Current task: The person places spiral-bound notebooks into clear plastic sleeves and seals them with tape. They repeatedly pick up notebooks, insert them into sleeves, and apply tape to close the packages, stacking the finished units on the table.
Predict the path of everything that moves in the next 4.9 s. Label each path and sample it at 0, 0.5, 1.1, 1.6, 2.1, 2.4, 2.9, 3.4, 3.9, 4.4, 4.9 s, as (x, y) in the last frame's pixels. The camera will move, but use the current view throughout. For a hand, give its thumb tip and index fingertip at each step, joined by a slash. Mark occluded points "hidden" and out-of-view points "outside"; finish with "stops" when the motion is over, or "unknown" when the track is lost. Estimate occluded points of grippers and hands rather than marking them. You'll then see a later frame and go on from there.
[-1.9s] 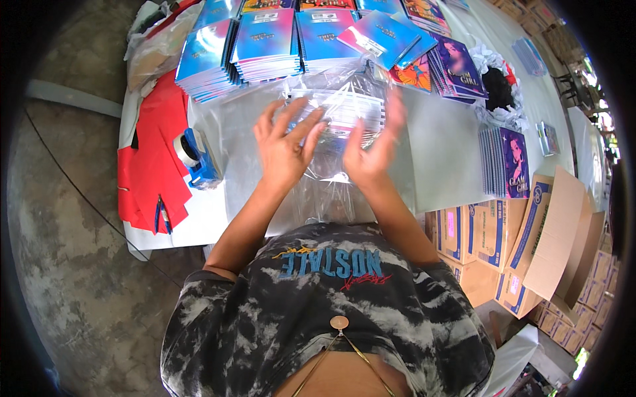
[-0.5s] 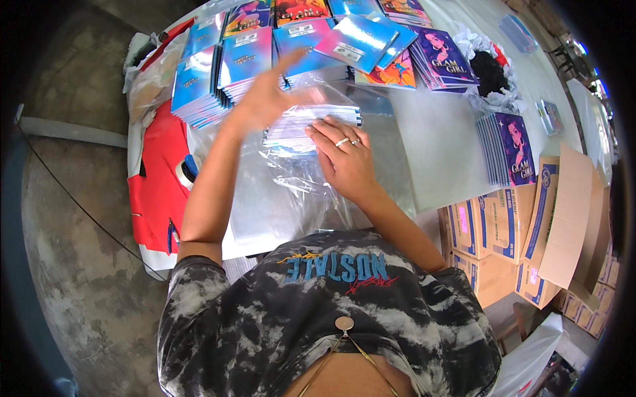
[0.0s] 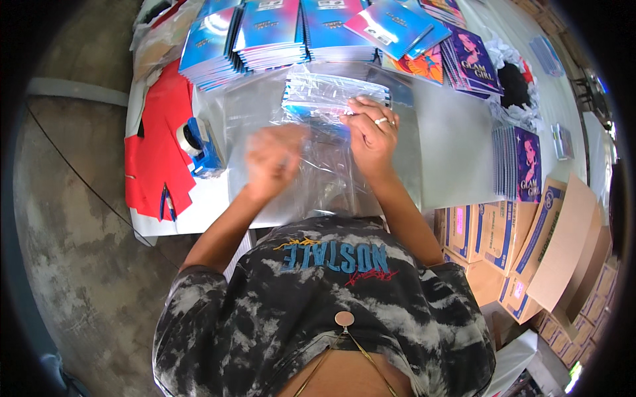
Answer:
plastic-wrapped notebook bundle: (336, 101) (326, 106) (324, 103) (327, 104) (328, 104) (327, 110) (323, 111) (456, 109) (538, 165) (531, 158) (531, 158)
clear plastic sheet: hidden hidden hidden hidden hidden hidden hidden (281, 122) (276, 122) (283, 132) (315, 140)
left hand: (290, 148)/(298, 138) (190, 159)/(201, 160) (324, 130)/(327, 151) (317, 161)/(297, 173) (272, 110)/(275, 124) (320, 131)/(322, 152) (310, 135)/(295, 149) (261, 149)/(255, 142) (268, 153)/(260, 145) (312, 156)/(295, 136) (265, 140)/(256, 139)
right hand: (348, 118)/(346, 121) (351, 118)/(351, 123) (343, 121)/(344, 124) (345, 122)/(341, 125) (342, 127)/(339, 131) (339, 135)/(332, 129) (322, 137)/(327, 103) (473, 134)/(506, 94) (512, 211)/(529, 193) (362, 158)/(373, 133) (354, 130)/(360, 113)

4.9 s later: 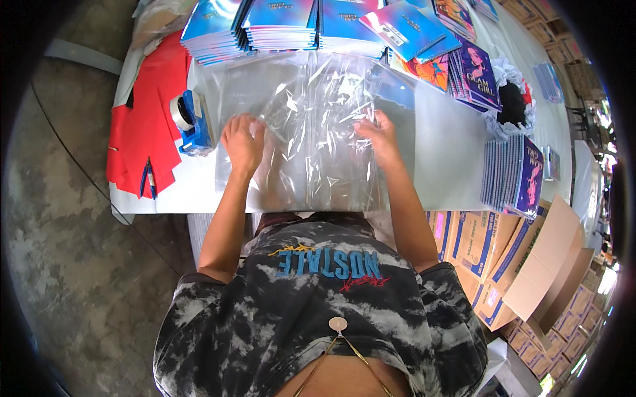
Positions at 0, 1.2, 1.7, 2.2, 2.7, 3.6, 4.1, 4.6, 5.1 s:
clear plastic sheet: (313, 129) (332, 134) (394, 141) (444, 156) (487, 159) (320, 130) (316, 137) stops
left hand: (261, 123)/(251, 121) (307, 149)/(288, 120) (324, 142)/(308, 110) (341, 140)/(317, 105) (334, 151)/(311, 119) (232, 117)/(205, 103) (264, 119)/(236, 101) (268, 125)/(241, 104) (431, 78)/(437, 50)
right hand: (355, 125)/(363, 108) (384, 122)/(395, 115) (496, 144)/(488, 135) (529, 208)/(524, 199) (555, 205)/(550, 185) (338, 164)/(354, 139) (363, 162)/(386, 144) (377, 151)/(409, 143) (480, 84)/(489, 83)

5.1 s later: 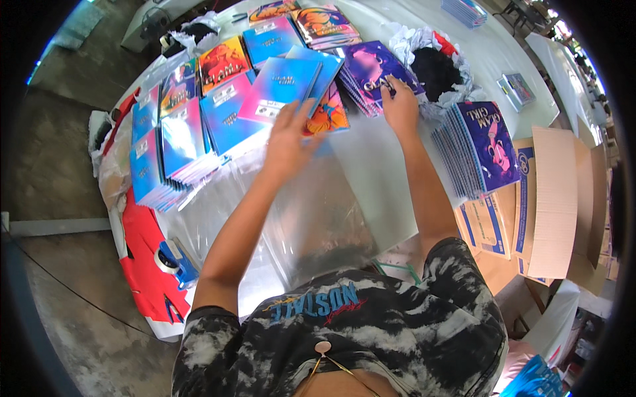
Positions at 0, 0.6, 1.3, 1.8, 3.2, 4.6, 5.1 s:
dark purple notebook with blue back: (378, 69) (374, 56) (274, 219) (270, 204) stops
notebook with girl in yellow headband: (280, 89) (277, 76) (182, 188) (245, 271) stops
orange and purple notebook with blue back: (324, 71) (324, 71) (324, 71) (298, 76) (265, 220) stops
notebook with purple-haired girl in sunglasses: (229, 117) (229, 117) (229, 117) (229, 117) (231, 112) (248, 222) (248, 222)
notebook with multicolored face: hidden hidden hidden hidden hidden (236, 114) (184, 157)
left hand: (321, 131)/(311, 101) (302, 94)/(282, 75) (169, 215)/(175, 202) (250, 179)/(236, 163) (267, 119)/(248, 98) (206, 156)/(187, 138) (172, 181)/(173, 170)
right hand: (379, 88)/(390, 78) (390, 76)/(385, 67) (300, 220)/(294, 209) (321, 77)/(344, 66) (393, 79)/(403, 63) (270, 130)/(276, 118) (203, 122)/(199, 112)

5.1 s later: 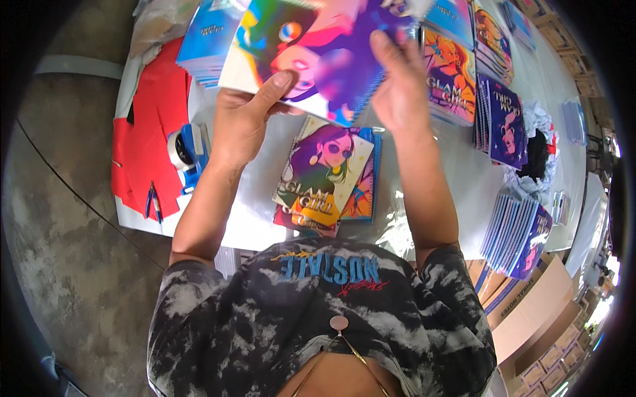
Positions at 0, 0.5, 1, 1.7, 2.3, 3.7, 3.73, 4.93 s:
notebook with purple-haired girl in sunglasses: (323, 167) (328, 171) (294, 168) (318, 227) stops
notebook with multicolored face: (318, 50) (484, 133) (512, 242) (335, 165) (332, 166) (380, 48) (381, 47) (448, 81)
pink and turquoise notebook: (209, 30) (209, 30) (209, 30) (217, 26) (193, 41) (286, 169) (295, 166) (333, 172)
left hand: (281, 69)/(283, 52) (310, 154)/(290, 135) (235, 131)/(248, 136) (236, 49)/(216, 31) (159, 65)/(172, 69) (236, 119)/(232, 123) (234, 113)/(234, 116) outside
right hand: (383, 34)/(374, 16) (529, 169)/(540, 151) (554, 223)/(556, 190) (367, 180)/(382, 161) (359, 180)/(374, 168) (404, 88)/(422, 68) (406, 88)/(421, 71) (436, 27)/(448, 25)

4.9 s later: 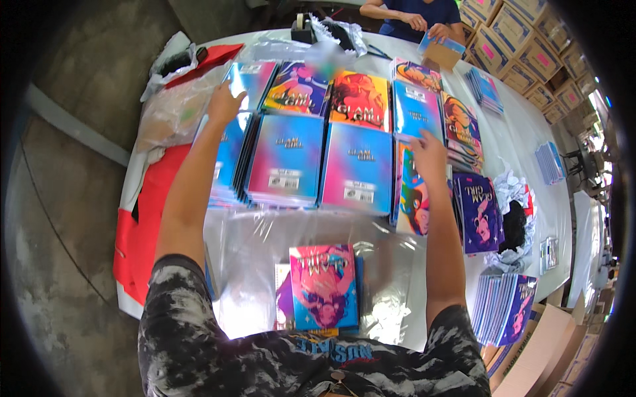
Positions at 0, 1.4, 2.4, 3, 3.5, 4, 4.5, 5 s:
blue and pink spiral notebook: (248, 84) (324, 88) (255, 282) (291, 276) (291, 276) (291, 276) (291, 267) (321, 347)
orange and red spiral notebook: (360, 99) (436, 119) (294, 255) hidden hidden hidden hidden hidden
purple and rainbow portrait notebook: (416, 109) (406, 109) (337, 296) (345, 273) (334, 287) (332, 287) (347, 255) (321, 336)
orange-haired girl notebook with blue-pink back: (461, 121) (461, 121) hidden hidden (464, 127) (465, 175) (317, 305) (329, 345)
left hand: (248, 96)/(229, 83) (309, 90)/(289, 87) (244, 298)/(246, 294) (285, 291)/(268, 275) (327, 307)/(316, 281) (301, 298)/(289, 275) (302, 292)/(274, 273) (297, 355)/(264, 290)
right hand: (412, 141)/(423, 134) (397, 123)/(411, 113) (376, 303)/(375, 288) (374, 293)/(379, 287) (478, 153)/(487, 160) (472, 183)/(473, 175) (352, 283)/(360, 272) (347, 358)/(377, 310)

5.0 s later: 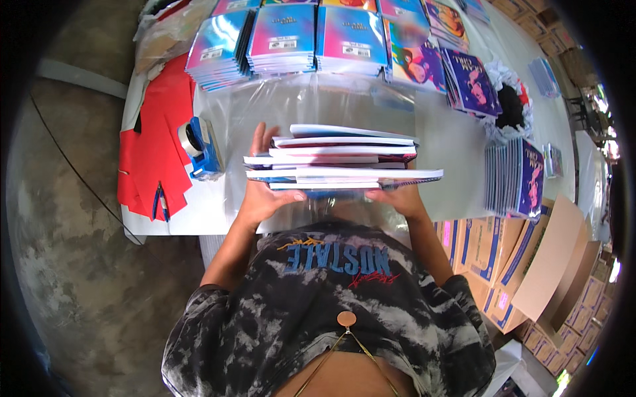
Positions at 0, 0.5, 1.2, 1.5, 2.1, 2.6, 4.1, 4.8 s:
blue and pink spiral notebook: (333, 161) (342, 173) hidden hidden hidden hidden hidden hidden
orange-haired girl notebook with blue-pink back: (343, 182) (340, 188) (318, 137) (321, 144) stops
left hand: (309, 195)/(267, 129) (321, 192)/(296, 150) (299, 154)/(293, 157) (266, 128)/(249, 129) (247, 121)/(243, 119) (257, 156)/(257, 150) (335, 168)/(335, 153) (301, 92)/(293, 75)
right hand: (365, 200)/(385, 142) (359, 203)/(377, 147) (329, 154)/(346, 161) (385, 152)/(395, 156) (412, 147)/(423, 141) (403, 152)/(421, 143) (334, 157)/(331, 164) (318, 153)/(320, 154)

